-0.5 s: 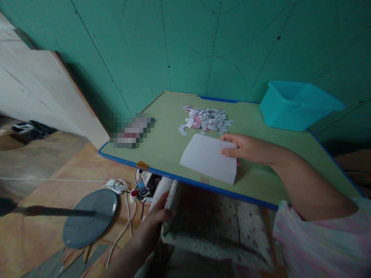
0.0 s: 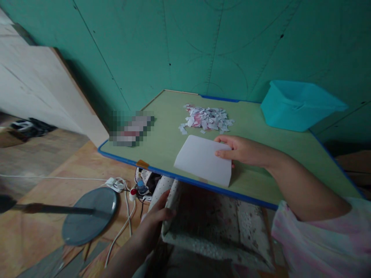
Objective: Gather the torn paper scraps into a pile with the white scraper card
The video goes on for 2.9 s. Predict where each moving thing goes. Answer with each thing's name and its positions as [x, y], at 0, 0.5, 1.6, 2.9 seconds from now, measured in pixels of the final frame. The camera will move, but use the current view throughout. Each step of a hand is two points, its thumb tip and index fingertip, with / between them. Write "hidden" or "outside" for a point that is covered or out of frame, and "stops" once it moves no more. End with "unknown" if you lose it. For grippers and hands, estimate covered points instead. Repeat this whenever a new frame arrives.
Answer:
white scraper card: [204, 160] [201, 162] [220, 122] [203, 123]
right hand: [214, 156]/[214, 151] [212, 157]/[210, 154] [235, 126]/[225, 122] [220, 130]/[212, 124]

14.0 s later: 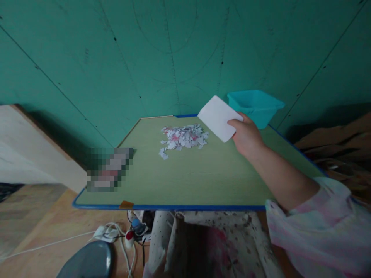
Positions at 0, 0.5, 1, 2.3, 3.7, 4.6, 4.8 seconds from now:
white scraper card: [219, 118] [215, 125] [205, 132] [196, 141] [196, 142] [195, 146] [198, 145]
right hand: [227, 122]/[226, 114] [222, 127]/[220, 120] [215, 133]/[210, 127] [206, 141]/[199, 136] [209, 141]/[201, 137] [207, 145]/[200, 142] [208, 142]/[202, 138]

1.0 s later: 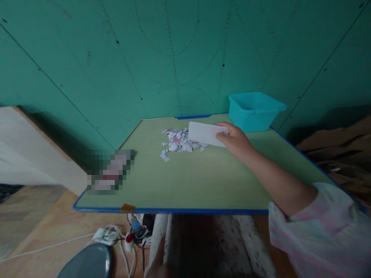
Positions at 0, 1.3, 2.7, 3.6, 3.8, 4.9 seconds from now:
white scraper card: [207, 134] [197, 143] [198, 144] [197, 148] [199, 147] [186, 165]
left hand: [167, 267]/[160, 247] [172, 261]/[166, 233] [174, 260]/[166, 225] [173, 260]/[168, 225] [172, 258]/[168, 228] [175, 261]/[171, 228]
right hand: [217, 135]/[211, 128] [208, 143]/[201, 138] [211, 143]/[203, 139] [209, 147]/[201, 144] [210, 144]/[203, 140] [200, 164]/[192, 162]

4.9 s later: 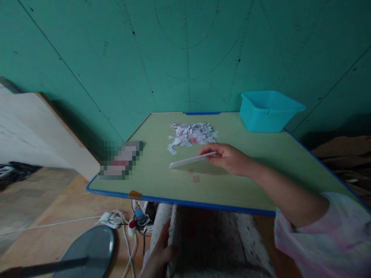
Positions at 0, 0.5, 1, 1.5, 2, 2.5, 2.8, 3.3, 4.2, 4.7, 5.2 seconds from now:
white scraper card: [192, 160] [204, 173] [210, 162] [208, 159] [204, 173] [202, 173] [201, 174] [201, 171] [221, 165] [220, 174] [220, 177]
floral fabric basket: [218, 244] [218, 246] [218, 246] [217, 247] [218, 247] [217, 247] [216, 248] [230, 253] [233, 253] stops
pink paper scrap: [196, 179] [196, 179] [196, 179] [196, 179] [204, 196] [203, 197] [202, 181] [202, 178] [207, 184] [206, 196] [205, 198]
pink paper scrap: [194, 175] [194, 175] [194, 175] [194, 175] [204, 194] [204, 195] [235, 196] [235, 196] [235, 196] [235, 201] [235, 203]
right hand: [207, 160]/[199, 157] [228, 161]/[215, 165] [223, 151]/[220, 150] [214, 153]/[212, 147] [211, 167]/[210, 162] [210, 167]/[210, 163] [210, 168]/[210, 164] [210, 165]/[210, 160] [229, 160]/[228, 156] [228, 170]/[227, 164] [229, 173]/[228, 167]

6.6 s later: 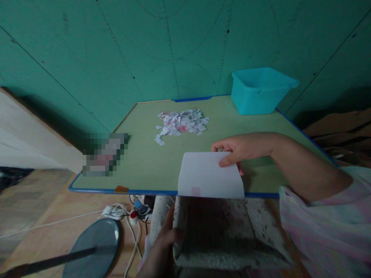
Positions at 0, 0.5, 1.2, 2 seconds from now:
white scraper card: [210, 175] [218, 195] [211, 155] [204, 162]
left hand: [185, 233]/[181, 199] [184, 233]/[181, 201] [186, 230]/[184, 200] [191, 235]/[193, 201]
right hand: [219, 168]/[218, 162] [228, 189]/[224, 181] [220, 149]/[218, 145] [214, 157]/[213, 152]

